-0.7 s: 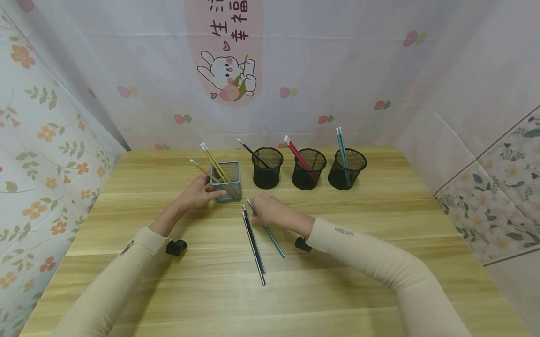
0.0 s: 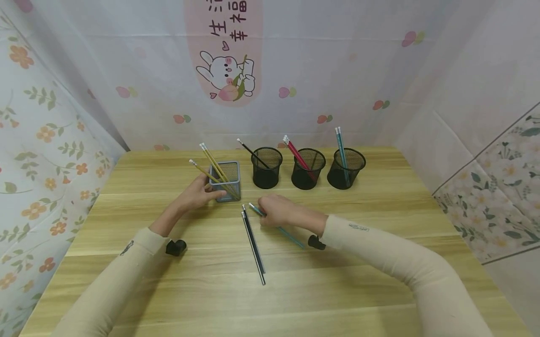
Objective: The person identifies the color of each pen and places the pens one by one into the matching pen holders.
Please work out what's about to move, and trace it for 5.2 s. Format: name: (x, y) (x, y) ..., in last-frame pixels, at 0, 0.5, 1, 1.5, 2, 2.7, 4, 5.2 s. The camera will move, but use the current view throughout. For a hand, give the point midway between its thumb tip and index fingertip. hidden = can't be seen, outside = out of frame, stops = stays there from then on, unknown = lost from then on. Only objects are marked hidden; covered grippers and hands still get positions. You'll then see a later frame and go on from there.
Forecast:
teal pencil: (277, 226) (284, 218) (295, 204) (310, 179) (327, 133) (343, 144) (340, 156) (338, 157)
right hand: (269, 217) (276, 212) (287, 199) (304, 171) (327, 120) (347, 128) (337, 146) (292, 177)

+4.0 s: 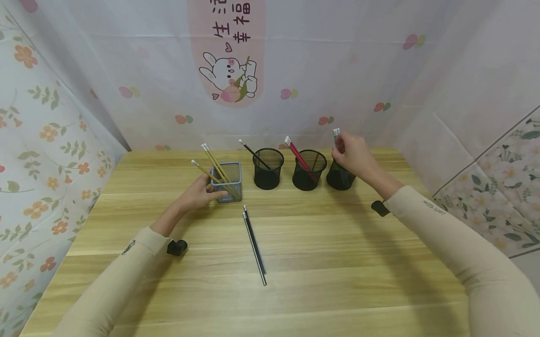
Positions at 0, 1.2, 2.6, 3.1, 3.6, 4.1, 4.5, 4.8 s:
black striped pencil: (256, 240) (256, 240) (255, 239) (264, 233) (267, 232) (268, 232) stops
right hand: (338, 147) (293, 177) (256, 225) (260, 221) (262, 224) stops

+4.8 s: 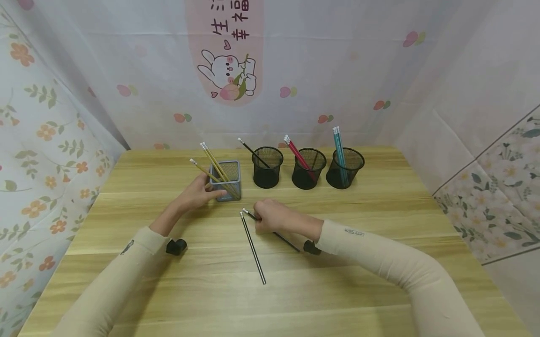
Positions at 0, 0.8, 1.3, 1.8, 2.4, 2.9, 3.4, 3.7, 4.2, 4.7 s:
black striped pencil: (271, 230) (286, 224) (288, 206) (283, 184) (277, 153) (269, 141) (265, 156) (264, 160) (262, 164) (257, 158)
right hand: (265, 222) (276, 217) (280, 198) (278, 175) (278, 144) (269, 133) (262, 144) (261, 153) (261, 161) (266, 157)

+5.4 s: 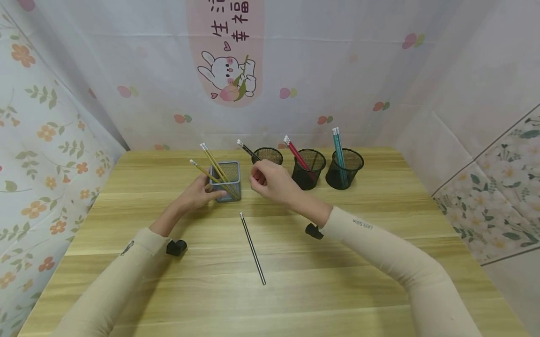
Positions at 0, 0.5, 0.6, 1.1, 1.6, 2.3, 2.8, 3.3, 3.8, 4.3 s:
black striped pencil: (252, 249) (252, 249) (252, 249) (253, 248) (261, 242) (264, 240) (270, 237) (274, 223) (274, 201) (266, 175)
right hand: (254, 178) (247, 210) (247, 213) (247, 227) (251, 230) (254, 229) (257, 232) (262, 217) (263, 191) (260, 164)

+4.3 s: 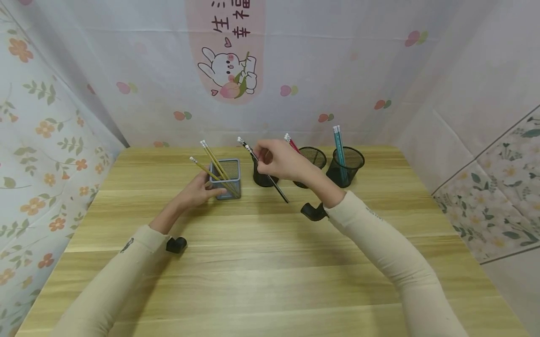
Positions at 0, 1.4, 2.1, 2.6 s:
black striped pencil: (267, 173) (267, 146) (268, 151) (265, 162)
right hand: (261, 162) (266, 132) (263, 136) (262, 154)

